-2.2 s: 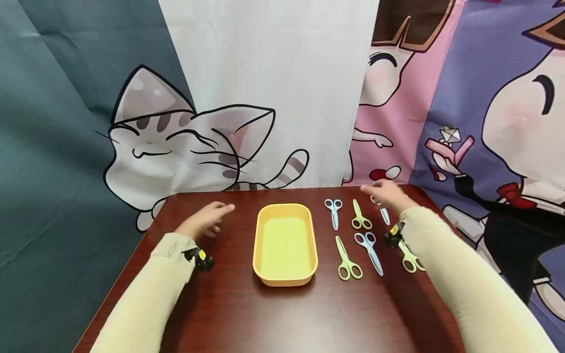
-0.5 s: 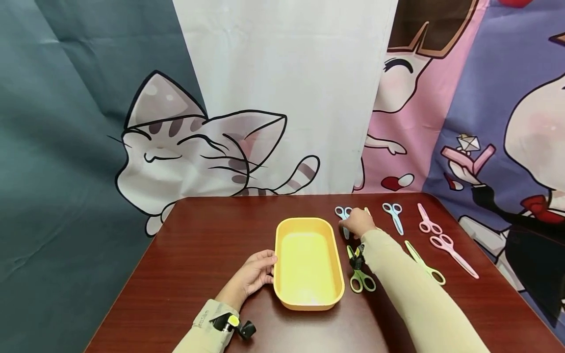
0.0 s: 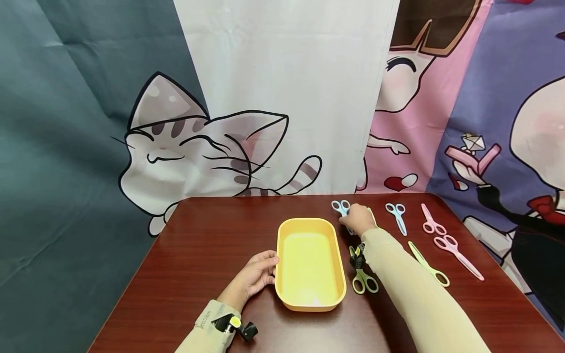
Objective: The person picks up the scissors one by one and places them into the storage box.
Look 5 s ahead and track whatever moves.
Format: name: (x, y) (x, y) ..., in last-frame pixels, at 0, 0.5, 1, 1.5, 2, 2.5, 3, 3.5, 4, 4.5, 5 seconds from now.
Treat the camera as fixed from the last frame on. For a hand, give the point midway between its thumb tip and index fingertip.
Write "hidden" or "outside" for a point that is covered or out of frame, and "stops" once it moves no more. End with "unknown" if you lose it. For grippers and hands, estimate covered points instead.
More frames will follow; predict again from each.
light blue scissors: (345, 215) (305, 222) (306, 245) stops
light green scissors: (373, 219) (373, 219) (373, 219) (373, 219) (373, 219) (373, 219) (373, 221) (374, 223) (373, 223) (355, 211) (310, 227)
right hand: (346, 222) (313, 229) (313, 248) (313, 250) (311, 249) (312, 249) (340, 211) (375, 228) (375, 230) (358, 217) (317, 233)

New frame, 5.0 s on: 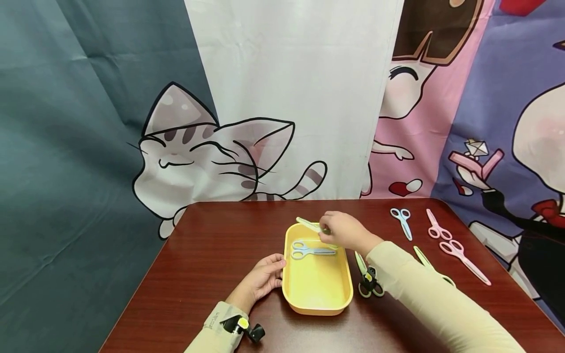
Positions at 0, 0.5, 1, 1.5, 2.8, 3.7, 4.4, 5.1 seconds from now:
light green scissors: (316, 228) (316, 259) (316, 267) stops
right hand: (323, 235) (320, 260) (321, 268) (321, 267) (312, 262) (326, 230) (384, 236) (408, 235)

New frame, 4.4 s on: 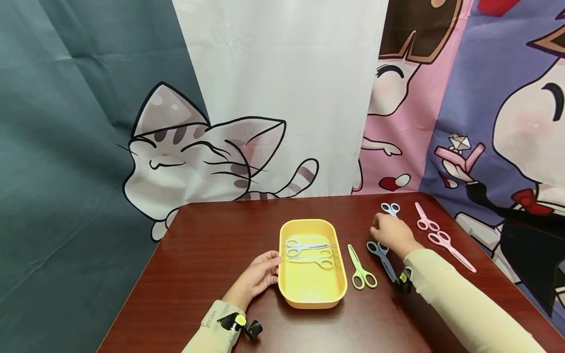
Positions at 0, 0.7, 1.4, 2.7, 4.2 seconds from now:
light blue scissors: (393, 215) (392, 215) (340, 210) (305, 274) (305, 274)
right hand: (375, 230) (398, 228) (353, 222) (324, 275) (319, 275)

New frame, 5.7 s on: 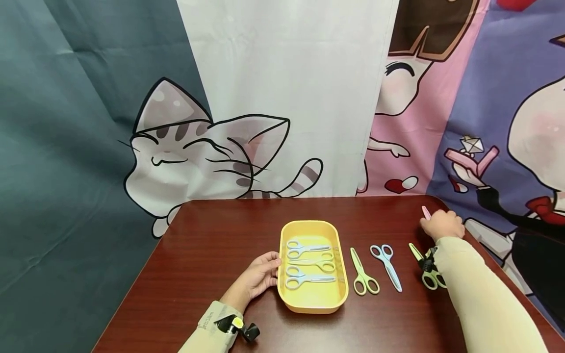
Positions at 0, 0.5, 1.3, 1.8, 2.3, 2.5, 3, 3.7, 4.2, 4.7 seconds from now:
pink scissors: (429, 218) (430, 219) (403, 212) (337, 246) (315, 284) (316, 294) stops
right hand: (432, 222) (431, 229) (402, 219) (340, 252) (325, 291) (323, 297) (322, 301) (318, 279) (359, 242) (358, 273)

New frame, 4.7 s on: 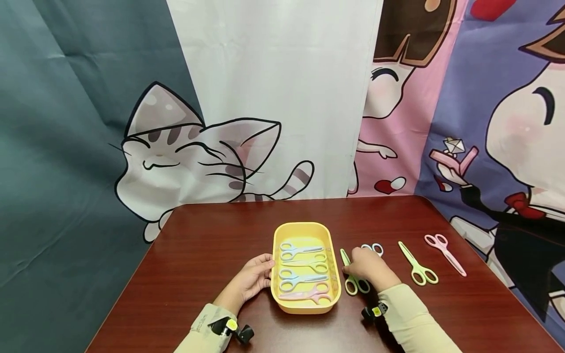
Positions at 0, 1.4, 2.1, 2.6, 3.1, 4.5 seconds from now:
light green scissors: (351, 273) (301, 243) (300, 247) stops
light blue scissors: (375, 254) (375, 254) (375, 254) (375, 260) (374, 263) (302, 244)
right hand: (349, 271) (299, 248) (302, 251) (317, 225) (378, 257) (312, 250)

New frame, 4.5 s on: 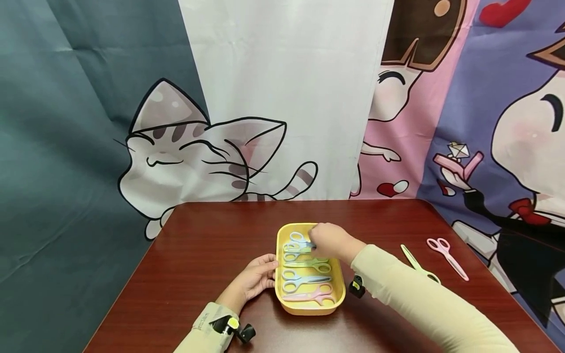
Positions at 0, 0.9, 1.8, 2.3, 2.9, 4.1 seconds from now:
light blue scissors: (309, 244) (303, 263) stops
light green scissors: (418, 268) (418, 268) (418, 268) (419, 269) (402, 257) (309, 277)
right hand: (315, 250) (310, 268) (399, 239) (419, 271) (401, 258) (311, 280)

